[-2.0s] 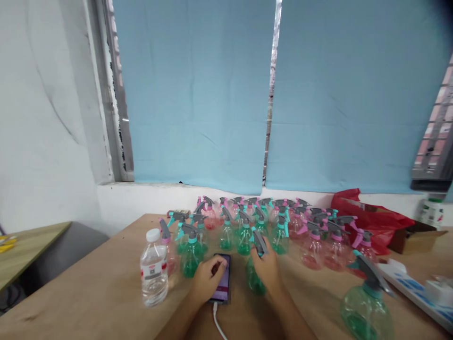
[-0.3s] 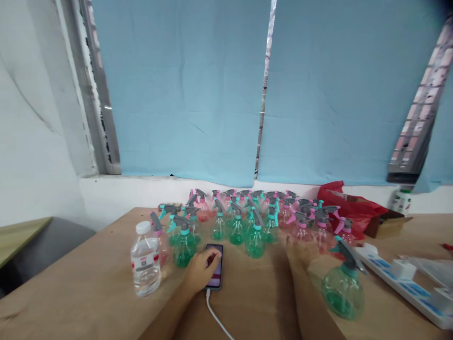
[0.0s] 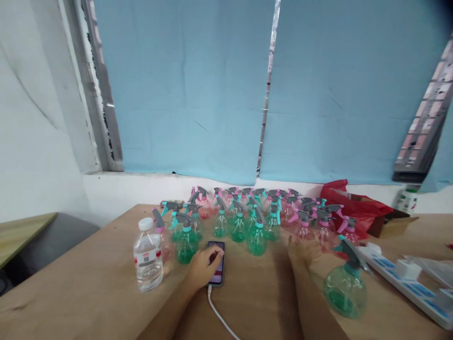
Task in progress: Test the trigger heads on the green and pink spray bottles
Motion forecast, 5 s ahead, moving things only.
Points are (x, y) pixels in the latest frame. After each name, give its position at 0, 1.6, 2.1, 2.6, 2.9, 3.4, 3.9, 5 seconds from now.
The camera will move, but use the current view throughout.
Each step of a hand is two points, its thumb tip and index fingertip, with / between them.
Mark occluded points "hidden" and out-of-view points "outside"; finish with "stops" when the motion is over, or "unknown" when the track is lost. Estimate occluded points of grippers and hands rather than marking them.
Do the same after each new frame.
pink spray bottle: (304, 235) (232, 240) (237, 247) (236, 251) (241, 259) (241, 262) stops
left hand: (221, 252)/(223, 257) (231, 263)/(221, 231) (229, 263)/(226, 236) (235, 276)/(232, 240) (233, 274)/(237, 250) (223, 253)/(225, 255) (222, 250)/(224, 253) (226, 254)/(227, 260)

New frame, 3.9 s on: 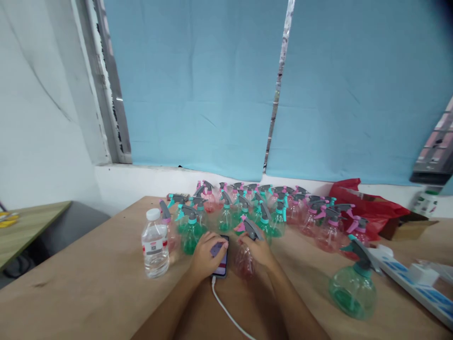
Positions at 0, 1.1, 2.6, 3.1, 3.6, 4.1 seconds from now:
left hand: (226, 243)/(228, 246) (229, 248)/(231, 254) (230, 250)/(230, 257) stops
right hand: (240, 235)/(239, 229) (236, 234)/(237, 240) (239, 236)/(237, 235) (237, 236)/(236, 234) (237, 235)/(235, 234) (240, 233)/(238, 231)

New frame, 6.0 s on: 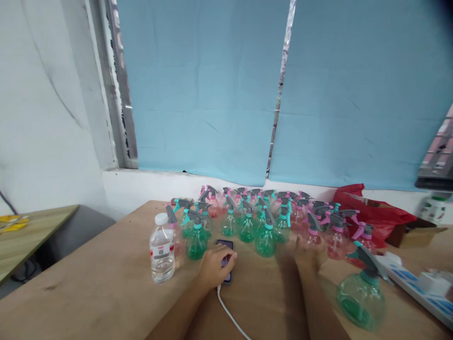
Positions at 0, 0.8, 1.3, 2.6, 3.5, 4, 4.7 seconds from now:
green spray bottle: (197, 240) (197, 240) (201, 239) (240, 251) (250, 264) (246, 268) (246, 270)
left hand: (234, 254)/(234, 262) (214, 235)/(194, 221) (208, 239)/(192, 225) (240, 264)/(235, 236) (224, 243)/(224, 232) (228, 244)/(229, 244) (226, 244)/(226, 244)
right hand: (301, 236)/(319, 231) (295, 235)/(316, 229) (249, 247)/(244, 243) (238, 253)/(240, 236) (248, 240)/(244, 234) (239, 245)/(233, 245) (240, 249)/(235, 248)

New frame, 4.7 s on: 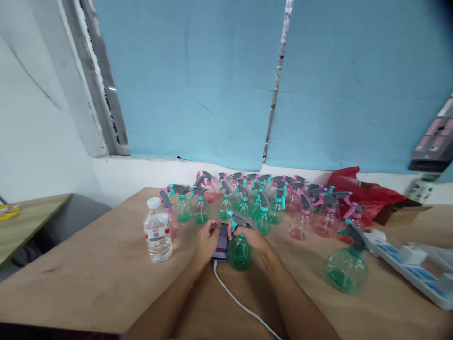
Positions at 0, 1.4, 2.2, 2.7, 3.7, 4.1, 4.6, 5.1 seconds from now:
green spray bottle: (240, 249) (240, 251) (240, 250) (239, 244) (238, 235) (253, 223) (236, 218) (220, 213)
left hand: (221, 227)/(221, 227) (212, 222)/(211, 222) (211, 222)/(211, 222) (209, 220)/(208, 220) unknown

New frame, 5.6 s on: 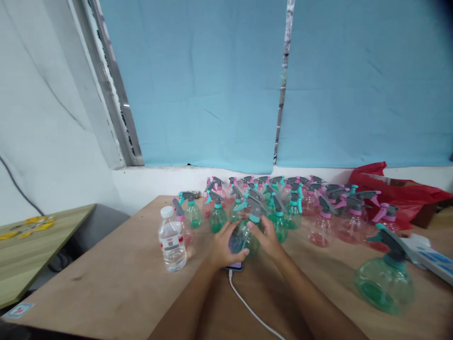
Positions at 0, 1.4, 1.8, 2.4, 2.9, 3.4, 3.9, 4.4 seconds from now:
pale green spray bottle: (245, 236) (259, 253) stops
left hand: (247, 249)/(240, 220) (225, 226)/(227, 227) (226, 228)/(229, 227) (229, 231)/(232, 227) (230, 232)/(233, 227) stops
right hand: (248, 223)/(244, 214) (252, 233)/(243, 228) (250, 234)/(241, 226) (252, 235)/(246, 233) (249, 235)/(242, 228) (250, 235)/(243, 228) (251, 238)/(246, 237) (254, 233)/(246, 227)

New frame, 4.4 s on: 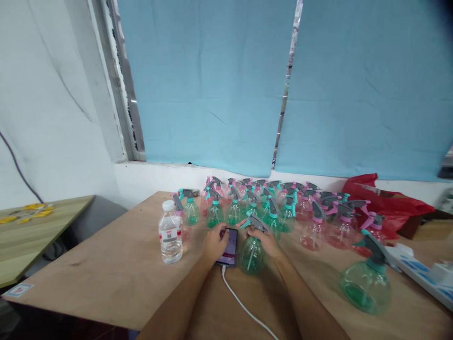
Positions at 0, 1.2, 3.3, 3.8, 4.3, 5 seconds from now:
pink spray bottle: (313, 231) (313, 231) (313, 231) (314, 225) (266, 221) (249, 235)
pale green spray bottle: (251, 252) (249, 231) (202, 220) stops
left hand: (227, 231)/(230, 229) (242, 242)/(241, 224) (224, 229)/(227, 229) (227, 232)/(230, 234) (227, 230)/(229, 231) (243, 245)/(246, 228)
right hand: (248, 232)/(241, 225) (255, 225)/(253, 221) (302, 223)/(316, 219) (301, 218)/(321, 215) (262, 227)/(272, 209) (244, 227)/(247, 222)

